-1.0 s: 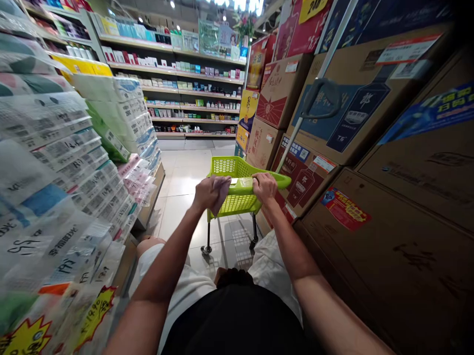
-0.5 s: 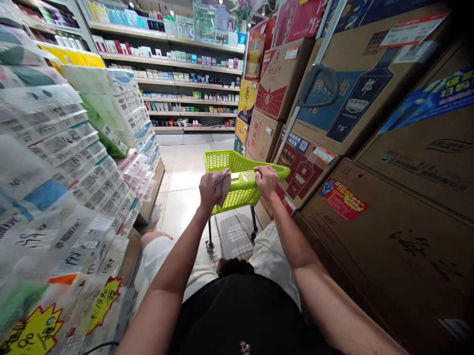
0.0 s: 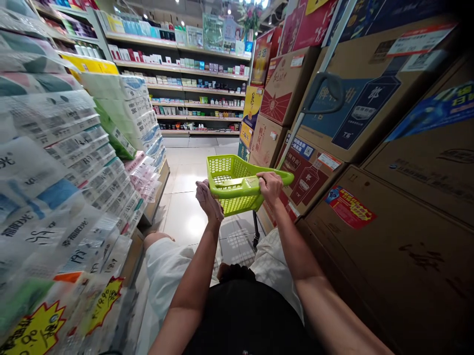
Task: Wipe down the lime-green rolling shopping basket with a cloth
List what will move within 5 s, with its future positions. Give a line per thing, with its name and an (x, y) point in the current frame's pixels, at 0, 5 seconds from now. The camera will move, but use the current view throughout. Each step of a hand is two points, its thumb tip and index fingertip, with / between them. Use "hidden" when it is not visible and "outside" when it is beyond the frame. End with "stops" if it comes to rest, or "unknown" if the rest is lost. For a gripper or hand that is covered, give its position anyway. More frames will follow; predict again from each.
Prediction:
right hand: (261, 180)/(257, 177) (267, 188)/(263, 194)

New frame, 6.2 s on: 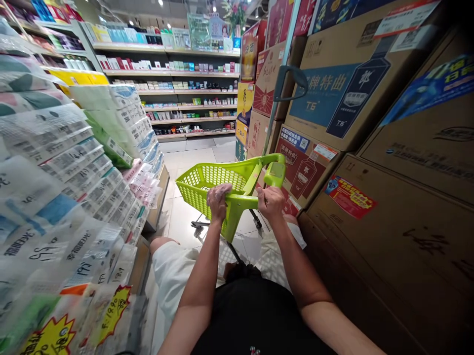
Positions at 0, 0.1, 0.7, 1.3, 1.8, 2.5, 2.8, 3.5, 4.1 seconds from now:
pale pink cloth: (218, 193) (213, 193) (195, 193) (210, 198) (210, 200) (211, 202) (234, 207) (217, 199) (217, 197)
left hand: (225, 191)/(228, 189) (220, 191)/(223, 189) (199, 194)/(199, 195) (216, 199)/(213, 198) unknown
right hand: (259, 190)/(260, 202) (259, 189)/(260, 202) (258, 189)/(259, 202) (262, 191)/(267, 203) (263, 191)/(269, 204) (264, 192)/(270, 204) (267, 193)/(272, 203) (276, 190)/(273, 188) (269, 189)/(272, 198)

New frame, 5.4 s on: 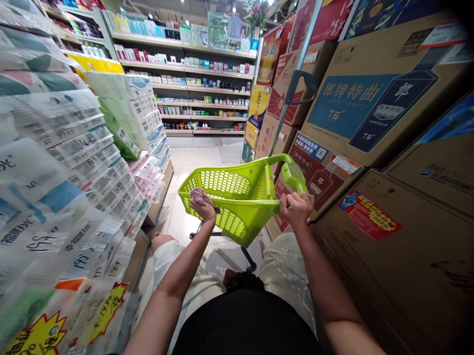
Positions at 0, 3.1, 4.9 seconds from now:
pale pink cloth: (200, 198) (218, 220) hidden
left hand: (197, 198)/(193, 195) (220, 214)/(217, 210) unknown

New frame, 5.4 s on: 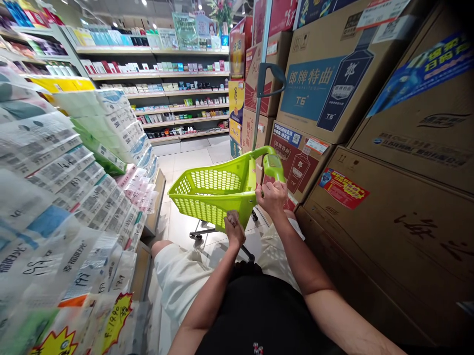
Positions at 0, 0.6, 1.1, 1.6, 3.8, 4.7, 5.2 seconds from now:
pale pink cloth: (233, 219) (234, 222) (239, 217) (242, 215) (235, 236) (247, 191) (234, 195)
left hand: (235, 220)/(233, 220) (236, 225)/(233, 225) (244, 225)/(240, 216) (243, 221)/(245, 213) (237, 237)/(239, 235) (249, 197)/(249, 191) (233, 200)/(232, 194)
right hand: (260, 186)/(262, 194) (260, 187)/(262, 194) (261, 188)/(262, 194) (263, 188)/(262, 194) (277, 197)/(259, 192) (276, 199)/(259, 196) (293, 201)/(276, 186)

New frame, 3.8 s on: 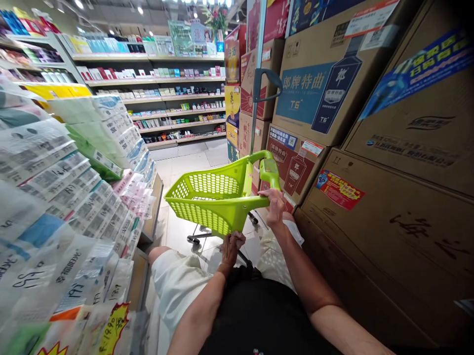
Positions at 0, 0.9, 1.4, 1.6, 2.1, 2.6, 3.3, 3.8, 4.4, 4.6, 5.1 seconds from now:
pale pink cloth: (235, 240) (245, 195) (232, 198) (262, 198) (277, 175) (239, 201) (227, 199) (226, 198) (202, 205) (225, 201) (214, 209)
left hand: (237, 241)/(239, 239) (247, 200)/(247, 194) (231, 204)/(230, 197) (263, 201)/(265, 192) (285, 181)/(285, 180) (240, 205)/(242, 199) (225, 205)/(229, 197) (223, 205)/(228, 196) (209, 211)/(210, 201) (218, 212)/(221, 200) (213, 217)/(215, 206)
right hand: (275, 200)/(257, 195) (274, 202)/(257, 199) (291, 204)/(274, 189) (313, 202)/(293, 186) (321, 202)/(308, 191) unknown

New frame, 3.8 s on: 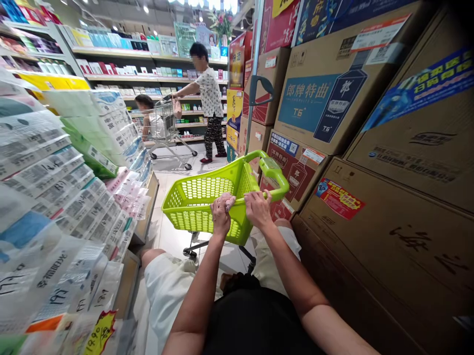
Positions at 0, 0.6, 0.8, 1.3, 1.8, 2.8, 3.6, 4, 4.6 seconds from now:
pale pink cloth: (225, 202) (200, 208) (224, 205) (212, 212) (188, 228) hidden (179, 230) (180, 229) (169, 234)
left hand: (222, 209)/(227, 200) (207, 215)/(208, 204) (217, 216)/(220, 203) (212, 221)/(214, 209) (193, 234)/(194, 222) unknown
right hand: (249, 197)/(245, 198) (237, 197)/(234, 201) (240, 197)/(236, 202) (236, 200)/(231, 204) (238, 206)/(237, 206) (238, 203)/(241, 203) (233, 207)/(238, 208) stops

